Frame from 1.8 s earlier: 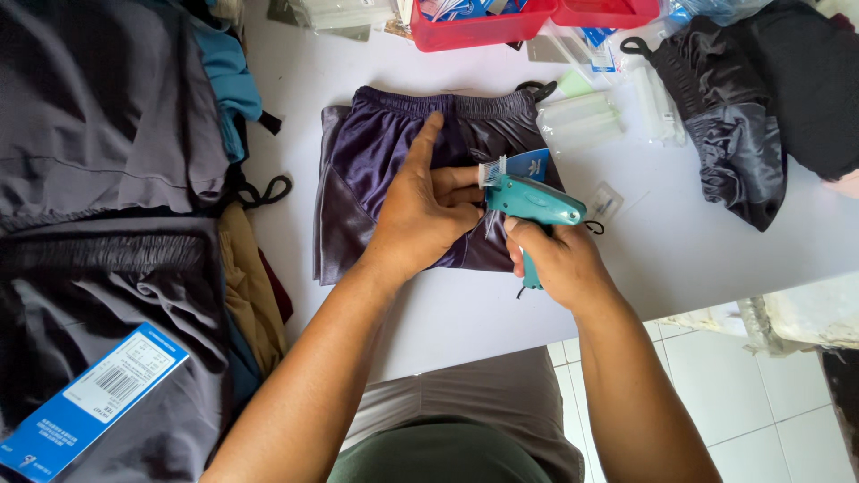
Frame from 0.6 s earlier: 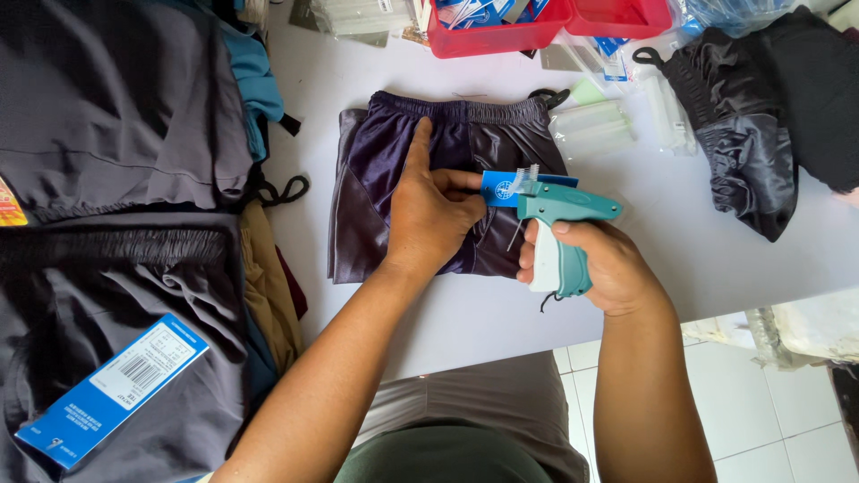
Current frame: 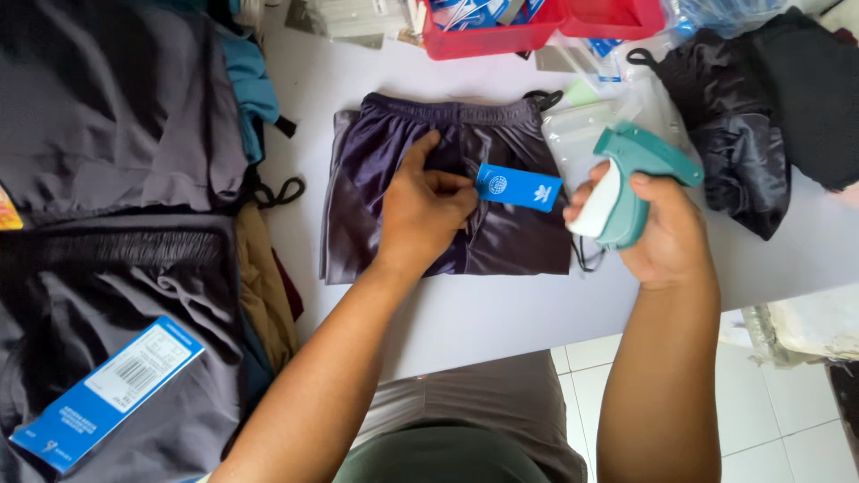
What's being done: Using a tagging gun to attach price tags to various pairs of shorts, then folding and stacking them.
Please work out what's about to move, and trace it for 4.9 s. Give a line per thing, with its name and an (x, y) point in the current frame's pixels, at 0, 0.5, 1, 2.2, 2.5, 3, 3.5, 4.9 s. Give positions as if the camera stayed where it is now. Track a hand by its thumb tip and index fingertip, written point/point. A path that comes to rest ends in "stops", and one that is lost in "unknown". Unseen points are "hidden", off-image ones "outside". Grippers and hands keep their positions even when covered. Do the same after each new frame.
teal tagging gun: (634, 172) (624, 139) (624, 157) stops
purple and grey satin shorts: (450, 188) (459, 188) (454, 191) (335, 291) (114, 346) (48, 390) (89, 360) (32, 348)
blue Adidas tag: (518, 188) (518, 187) (518, 188) (389, 303) (148, 406) outside (48, 426) (139, 363)
left hand: (470, 204)/(439, 143) (406, 168)/(385, 116) (386, 177)/(343, 151) (199, 298)/(155, 250) outside outside (28, 354)/outside (437, 317)/(452, 283)
right hand: (638, 188)/(595, 184) (606, 177)/(646, 144) (538, 191)/(564, 172) (436, 269)/(443, 239) (218, 340)/(223, 301) (1, 477)/outside (65, 475)/(20, 342) (480, 240)/(478, 233)

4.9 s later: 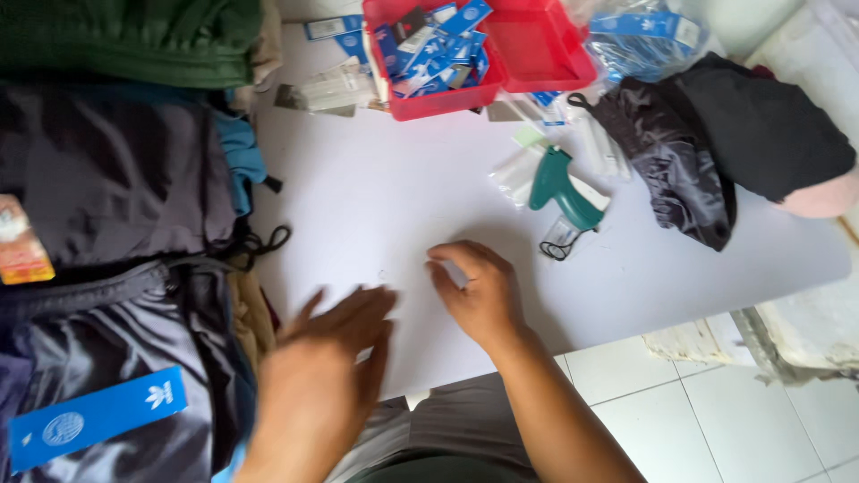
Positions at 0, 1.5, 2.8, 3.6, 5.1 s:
dark grey satin shorts: (671, 161) (452, 194) (346, 184) (420, 190) (436, 164)
left hand: (387, 335)/(400, 305) (461, 217)/(476, 202) (304, 243)/(317, 246) (327, 194)/(342, 211) (305, 134)/(316, 150)
right hand: (434, 269)/(432, 263) (417, 286)/(459, 293) (436, 182)/(432, 177) (507, 100)/(502, 109) (553, 106)/(555, 93)

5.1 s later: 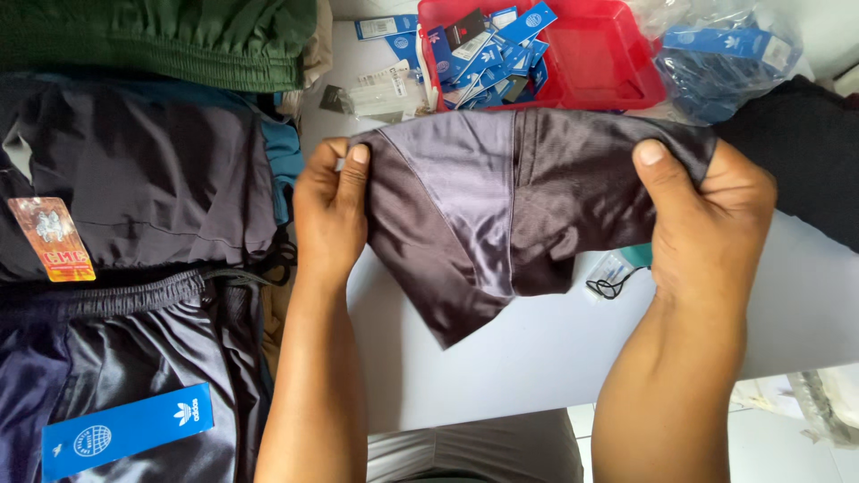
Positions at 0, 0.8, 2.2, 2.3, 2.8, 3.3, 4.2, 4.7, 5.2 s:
dark grey satin shorts: (503, 208) (467, 229) (453, 256) (453, 254) (453, 266) (445, 259) (446, 260) (451, 254) (453, 253)
left hand: (358, 155)/(367, 171) (366, 180)/(325, 136) (375, 244)/(342, 213) (359, 235)/(328, 204) (395, 245)/(388, 207) (408, 242)/(398, 189) (423, 228)/(422, 212) (438, 263)/(443, 255) (445, 270)/(444, 257)
right hand: (645, 151)/(647, 135) (571, 181)/(593, 135) (550, 276)/(568, 248) (551, 276)/(568, 248) (522, 264)/(537, 231) (453, 265)/(462, 211) (454, 268)/(465, 215) (457, 284)/(483, 262) (491, 259)/(491, 254)

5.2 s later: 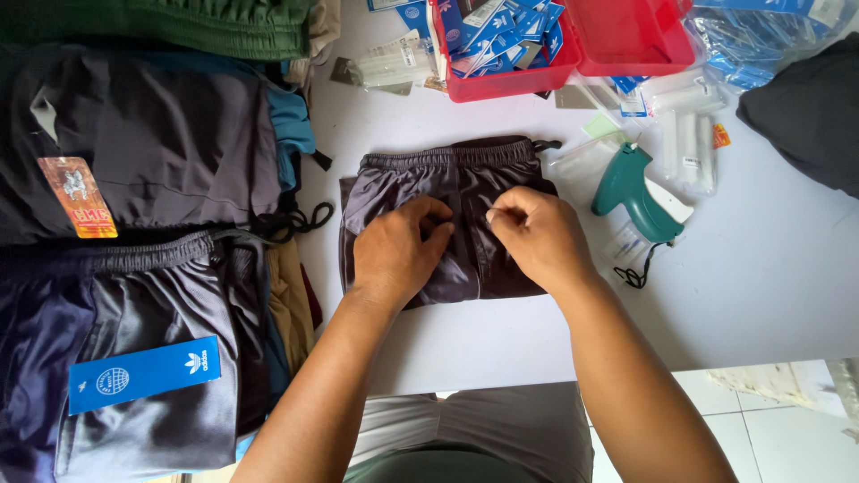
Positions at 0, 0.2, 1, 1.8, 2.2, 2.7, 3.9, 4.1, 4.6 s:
left hand: (446, 239)/(447, 226) (440, 228)/(445, 218) (473, 223)/(484, 214) (493, 244)/(480, 202) (482, 251)/(483, 218) (484, 249)/(485, 206) (476, 219)/(473, 220) (480, 223)/(473, 224) (483, 228)/(475, 218)
right hand: (494, 228)/(495, 225) (467, 245)/(489, 223) (503, 204)/(496, 195) (478, 230)/(491, 202) (511, 218)/(506, 193) (490, 236)/(498, 209) (487, 227)/(487, 215) (468, 248)/(481, 221) (489, 221)/(480, 222)

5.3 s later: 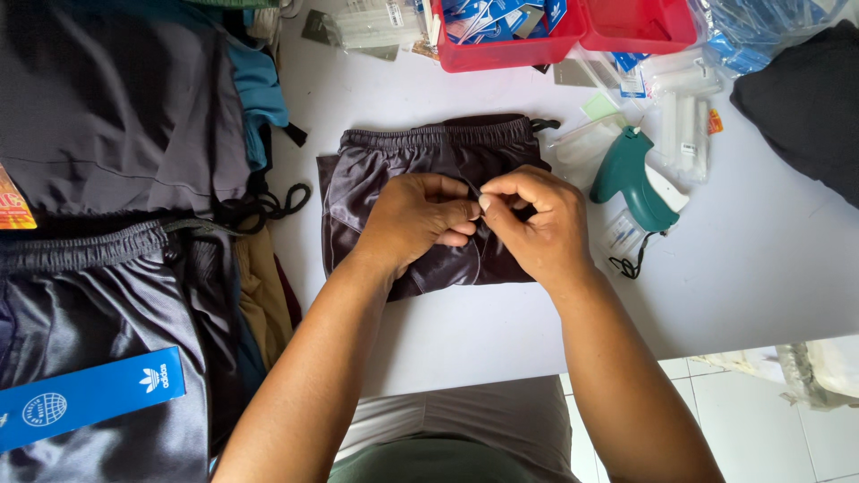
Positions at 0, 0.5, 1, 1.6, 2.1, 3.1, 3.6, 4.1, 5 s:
teal tagging gun: (634, 177) (657, 187) (684, 189) (675, 190) stops
light green tag: (600, 107) (600, 107) (596, 107) (560, 135) (563, 129) (509, 182) stops
clear packet of tag fasteners: (584, 146) (628, 141) (635, 145) (646, 152) stops
left hand: (485, 221)/(473, 204) (473, 211)/(471, 196) (477, 215)/(472, 196) (485, 207)/(483, 203) (482, 229)/(487, 196) (486, 223)/(489, 199) (472, 199)/(474, 197) (471, 208)/(476, 202) (482, 222)/(483, 192)
right hand: (485, 202)/(484, 196) (553, 175)/(566, 156) (606, 140)/(609, 118) (569, 150)/(567, 139) (566, 157)/(590, 123) (511, 182)/(500, 189) (506, 181)/(499, 189) (511, 181)/(499, 190) (500, 180)/(506, 200)

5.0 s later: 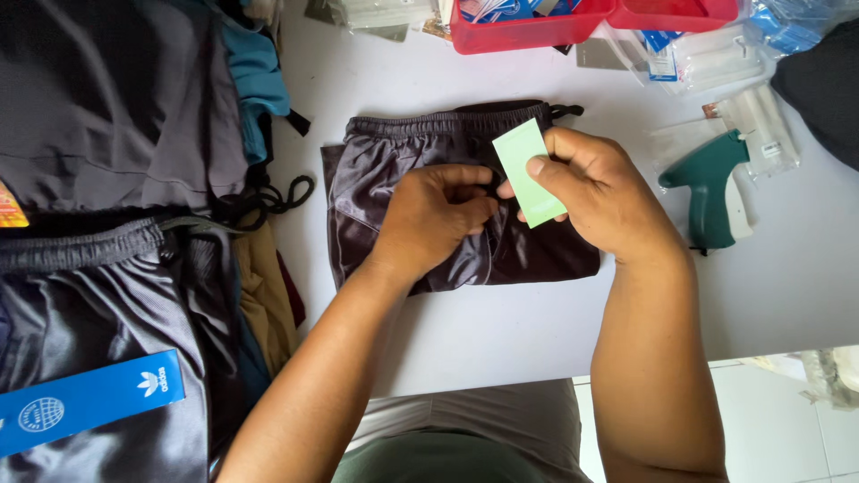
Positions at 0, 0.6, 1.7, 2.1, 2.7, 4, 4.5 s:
teal tagging gun: (710, 182) (710, 182) (710, 182) (710, 182) (710, 182) (551, 246) (551, 241)
light green tag: (530, 173) (508, 142) (521, 157) (512, 157) (506, 154) (513, 167) (514, 168)
left hand: (496, 216)/(498, 183) (488, 222)/(487, 193) (485, 217)/(488, 182) (489, 208)/(487, 179) (493, 208)/(487, 178) (477, 210)/(486, 187) (481, 211)/(487, 187)
right hand: (518, 172)/(523, 195) (512, 148)/(511, 146) (532, 166)/(526, 163) (507, 194)/(503, 171) (500, 222)/(497, 178) (535, 277)/(528, 293) (532, 267)/(523, 284)

